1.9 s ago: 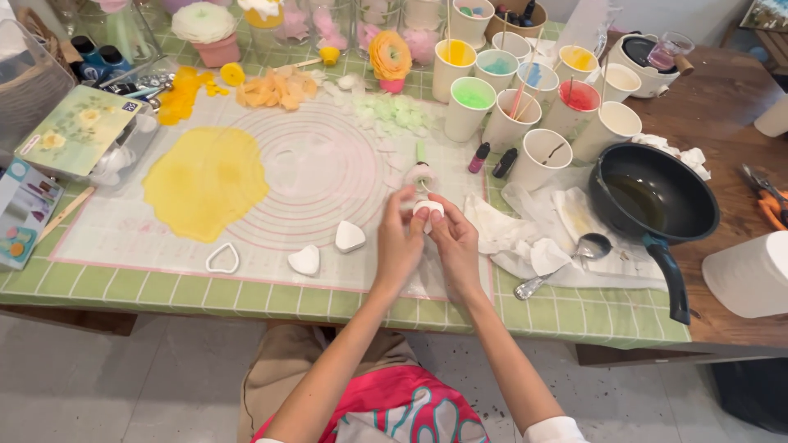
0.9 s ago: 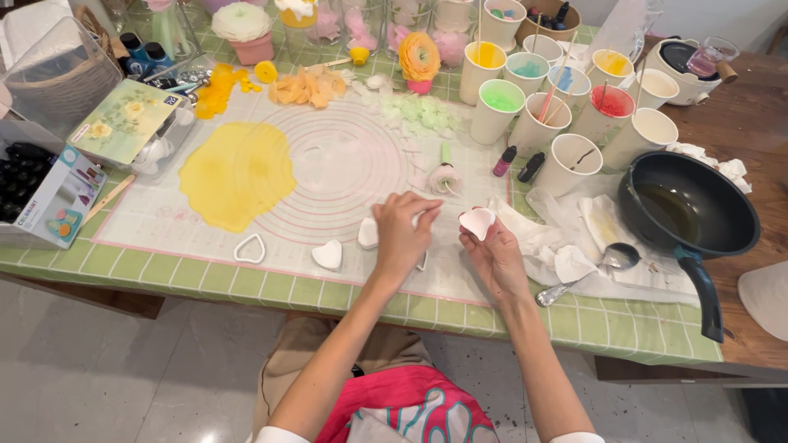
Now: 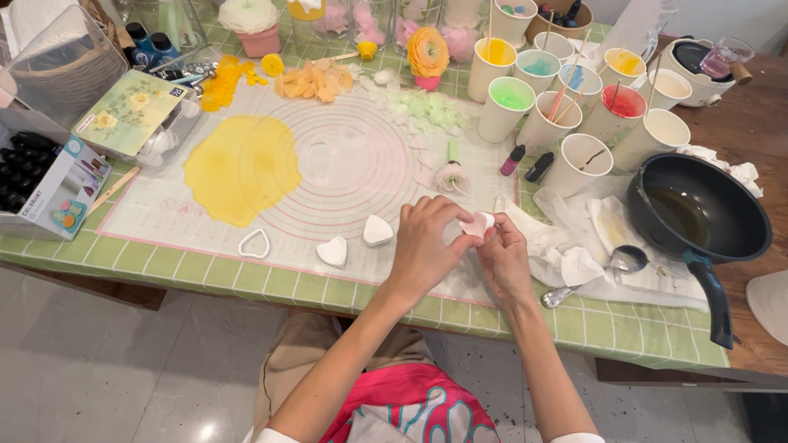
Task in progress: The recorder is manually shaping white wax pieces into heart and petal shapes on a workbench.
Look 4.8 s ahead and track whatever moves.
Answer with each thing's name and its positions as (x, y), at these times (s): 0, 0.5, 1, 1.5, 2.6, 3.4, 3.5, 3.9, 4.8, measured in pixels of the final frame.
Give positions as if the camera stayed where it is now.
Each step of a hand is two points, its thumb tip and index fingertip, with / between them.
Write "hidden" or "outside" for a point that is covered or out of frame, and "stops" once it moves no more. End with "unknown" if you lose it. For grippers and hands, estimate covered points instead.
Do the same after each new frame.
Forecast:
small white petal outline cutter: (425, 258) (425, 258) (425, 258) (425, 258) (425, 258) (428, 252) (405, 222) (346, 154) (346, 151)
left hand: (478, 238)/(468, 223) (459, 232)/(454, 229) (436, 140)/(433, 141) (443, 151)/(446, 146) (426, 163)/(432, 162) (427, 259)/(428, 235) (410, 231)/(410, 201) (347, 162)/(346, 143) (323, 147)/(337, 137)
right hand: (488, 226)/(483, 220) (477, 229)/(470, 217) (507, 209)/(488, 209) (474, 151)/(483, 165) (468, 164)/(489, 172) (441, 159)/(448, 159) (433, 159)/(437, 157) (373, 161)/(374, 146) (351, 158)/(355, 140)

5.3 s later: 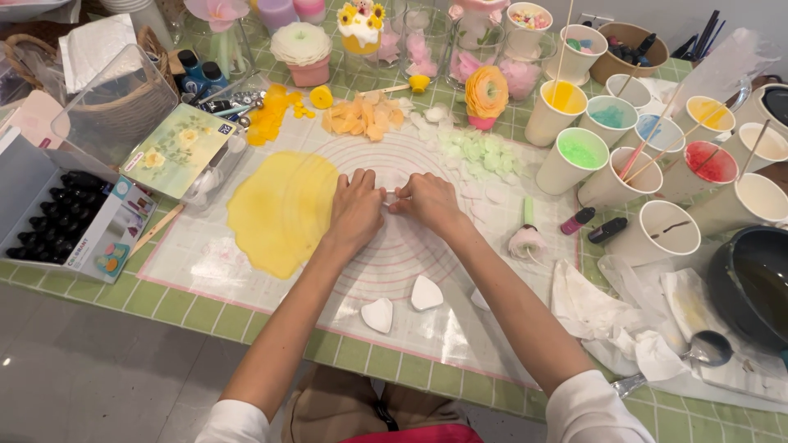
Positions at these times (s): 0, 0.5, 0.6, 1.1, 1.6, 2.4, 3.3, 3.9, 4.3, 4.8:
small white petal mold, concave half: hidden hidden hidden hidden hidden (444, 233) (493, 301) (531, 352) (516, 355) (500, 338)
small white petal outline cutter: (390, 197) (391, 196) (391, 195) (391, 202) (398, 199) (384, 178) (451, 329) (454, 319) (464, 344) (464, 344)
thin pale wax petal: hidden hidden hidden hidden hidden hidden (454, 332) (510, 312) (493, 315) (498, 331)
left hand: (379, 201)/(380, 198) (377, 203)/(385, 193) (377, 205)/(385, 194) (390, 207)/(383, 193) (394, 211)/(394, 193) (387, 187)/(388, 181) (454, 329)/(455, 325) (457, 313)/(465, 300) (482, 310)/(484, 306) (501, 333)/(488, 326)
right hand: (391, 209)/(401, 196) (394, 208)/(404, 195) (392, 207)/(403, 194) (399, 217)/(400, 198) (400, 223)/(406, 197) (446, 213)/(429, 204) (464, 348)/(459, 320) (522, 325)/(508, 324) (512, 326)/(498, 322) (517, 326)/(492, 299)

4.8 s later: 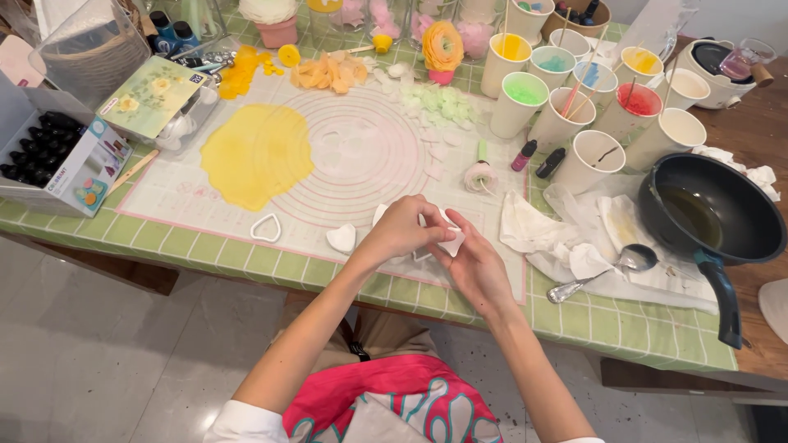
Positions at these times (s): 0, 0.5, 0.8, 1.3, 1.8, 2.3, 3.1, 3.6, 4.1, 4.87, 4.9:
small white petal mold, concave half: (452, 242) (449, 241) (459, 240) (488, 228) (473, 221) (475, 218) (457, 212) (459, 216) (475, 217) (484, 229) (484, 228)
small white petal mold, convex half: hidden hidden hidden (440, 221) (471, 211) (466, 216) (458, 206) (454, 206) (459, 207) (442, 222) (442, 222)
thin pale wax petal: (449, 236) (448, 234) (459, 237) (488, 226) hidden hidden hidden hidden (475, 215) (482, 225) (482, 224)
left hand: (451, 236)/(441, 235) (451, 237)/(439, 235) (454, 217)/(436, 205) (436, 231)/(444, 208) (479, 225)/(469, 195) (475, 232)/(463, 192) (443, 204)/(452, 196) (456, 210)/(456, 184) (462, 214)/(463, 190) (476, 228)/(485, 207) (476, 229)/(485, 209)
right hand: (465, 229)/(445, 211) (465, 228)/(446, 210) (480, 227)/(465, 208) (507, 222)/(488, 208) (499, 209)/(471, 200) (479, 213)/(468, 195) (450, 209)/(467, 213) (477, 205)/(459, 200) (482, 219)/(470, 201) (491, 226)/(478, 217) (491, 227)/(478, 218)

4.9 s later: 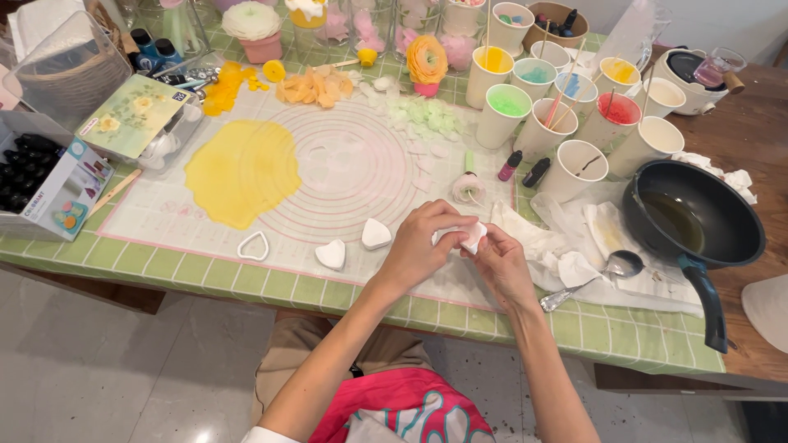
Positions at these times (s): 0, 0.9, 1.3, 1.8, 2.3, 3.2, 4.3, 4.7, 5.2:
small white petal mold, concave half: (474, 237) (471, 230) (470, 230) (484, 227) (476, 194) hidden hidden hidden hidden
small white petal outline cutter: (414, 262) (414, 262) (414, 262) (414, 262) (421, 253) (364, 144) (365, 151) (368, 152) (372, 154)
thin pale wax petal: (472, 234) (418, 157) (443, 164) hidden hidden hidden hidden hidden hidden
left hand: (465, 239)/(473, 219) (416, 148)/(420, 146) (447, 155)/(451, 152) (437, 237)/(437, 215) (408, 252)/(417, 239) (363, 149)/(363, 135) (352, 151)/(361, 142) (356, 156)/(364, 146) (366, 162)/(371, 146)
right hand: (480, 236)/(468, 228) (488, 228)/(466, 212) (488, 227)/(465, 213) (506, 210)/(478, 212) (489, 171)/(469, 182) (374, 150)/(372, 136) (367, 161)/(379, 149) (370, 162)/(379, 154) (382, 168)/(387, 153)

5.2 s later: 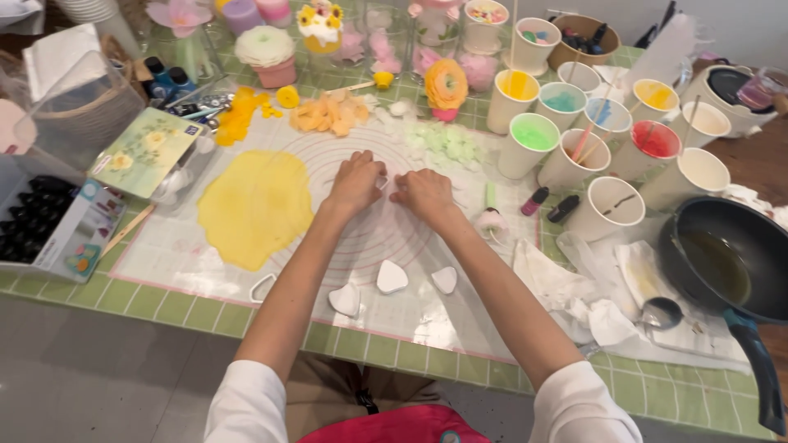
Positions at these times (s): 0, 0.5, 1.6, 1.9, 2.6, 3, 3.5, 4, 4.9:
small white petal mold, concave half: hidden hidden hidden (477, 313) (474, 311) (482, 309) (479, 304) (463, 300) (445, 291)
small white petal outline cutter: (383, 183) (379, 180) (419, 270) (432, 305) (428, 301) (433, 305) (417, 315) stops
thin pale wax petal: hidden hidden (421, 266) (434, 300) (432, 296) (442, 297) (463, 270) (438, 277) (444, 288)
left hand: (376, 193)/(381, 176) (370, 188)/(379, 176) (421, 261)/(432, 256) (434, 297)/(439, 296) (430, 290)/(438, 284) (432, 295)/(442, 277) (411, 299)/(428, 283) (431, 272)/(431, 268) (442, 288)/(435, 283)
right hand: (393, 200)/(398, 183) (394, 201)/(399, 181) (433, 272)/(426, 250) (444, 309)/(441, 287) (445, 307)/(439, 291) (453, 302)/(445, 292) (477, 281)/(467, 277) (475, 278)/(450, 272) (464, 283)/(438, 275)

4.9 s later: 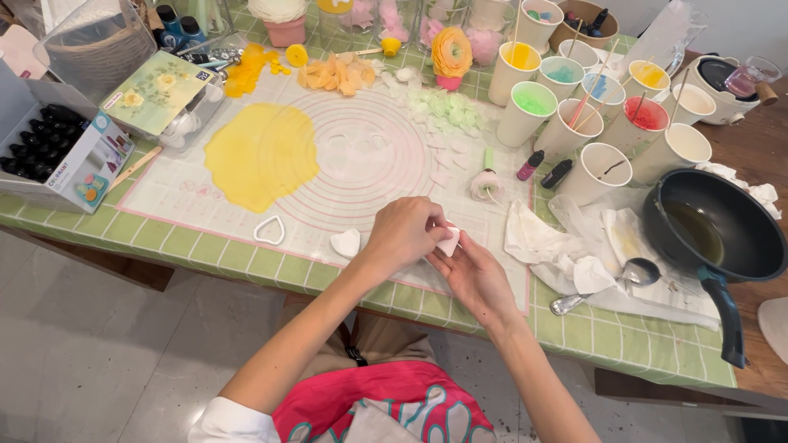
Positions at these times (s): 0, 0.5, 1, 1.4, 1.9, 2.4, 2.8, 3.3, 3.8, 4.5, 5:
small white petal mold, concave half: (448, 241) (478, 237) (491, 235) (478, 230) (481, 230) (477, 229) (465, 229) (468, 228) (482, 232) (495, 236) (491, 239)
small white petal mold, convex half: hidden hidden (446, 217) (476, 221) (477, 227) (477, 223) (465, 225) (469, 223) (476, 233) (458, 234) hidden
thin pale wax petal: (448, 237) (477, 235) (491, 233) hidden hidden hidden hidden hidden hidden (496, 232) (489, 237)
left hand: (447, 236)/(440, 232) (462, 218)/(456, 211) (452, 237)/(454, 209) (495, 231)/(471, 214) (473, 216)/(464, 210) (476, 231)/(478, 210) (458, 224)/(461, 219) (457, 221)/(463, 214) (471, 221)/(477, 214) (485, 228)/(491, 219) (480, 230)/(476, 228)
right hand: (467, 233)/(442, 227) (497, 231)/(471, 223) (513, 228)/(488, 221) (505, 221)/(474, 210) (494, 226)/(474, 209) (485, 231)/(473, 212) (469, 224)/(459, 219) (470, 225)/(463, 215) (486, 234)/(477, 215) (508, 236)/(492, 226) (500, 241)/(493, 224)

